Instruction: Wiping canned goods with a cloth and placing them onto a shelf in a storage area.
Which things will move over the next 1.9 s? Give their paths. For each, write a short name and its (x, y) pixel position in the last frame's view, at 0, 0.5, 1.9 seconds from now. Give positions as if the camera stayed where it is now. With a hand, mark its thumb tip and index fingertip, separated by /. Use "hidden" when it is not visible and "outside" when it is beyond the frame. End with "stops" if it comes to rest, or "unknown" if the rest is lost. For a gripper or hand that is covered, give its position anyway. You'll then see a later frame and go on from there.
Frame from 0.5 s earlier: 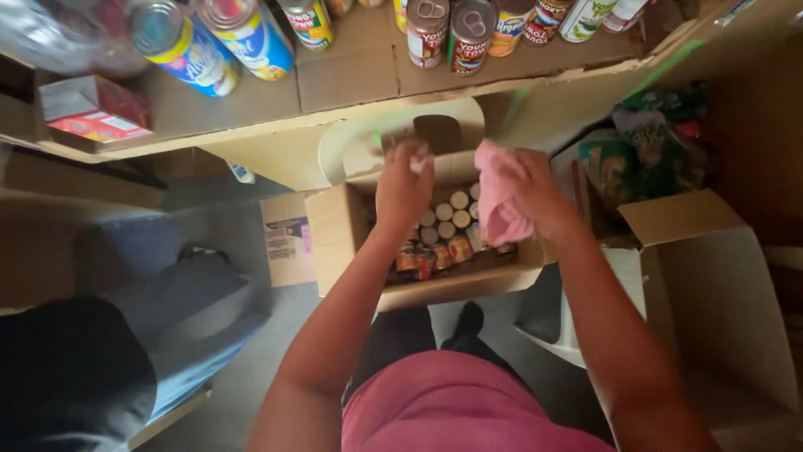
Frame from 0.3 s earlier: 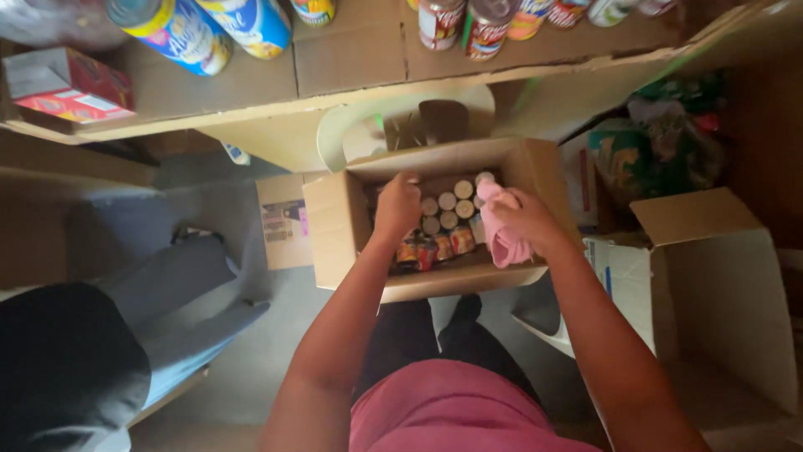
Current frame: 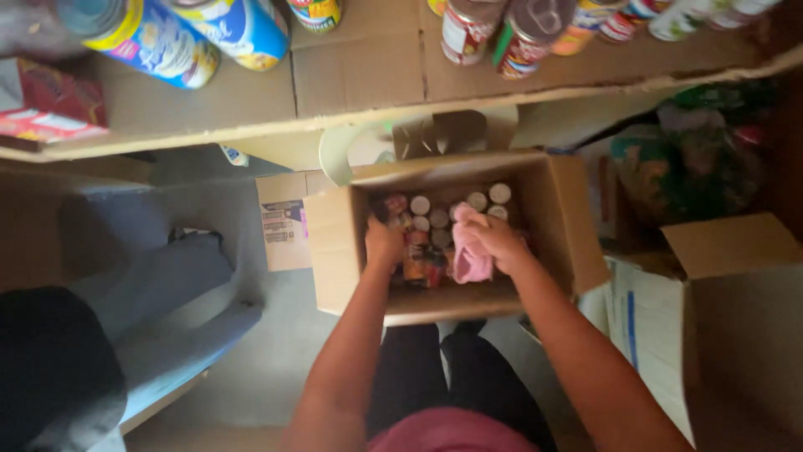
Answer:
pink cloth: (469, 247) (406, 210) (629, 278)
left hand: (397, 224)/(374, 211) (400, 220)/(380, 199) (576, 343)/(556, 263)
right hand: (465, 221)/(461, 218) (408, 197)/(401, 196) (687, 255)/(650, 229)

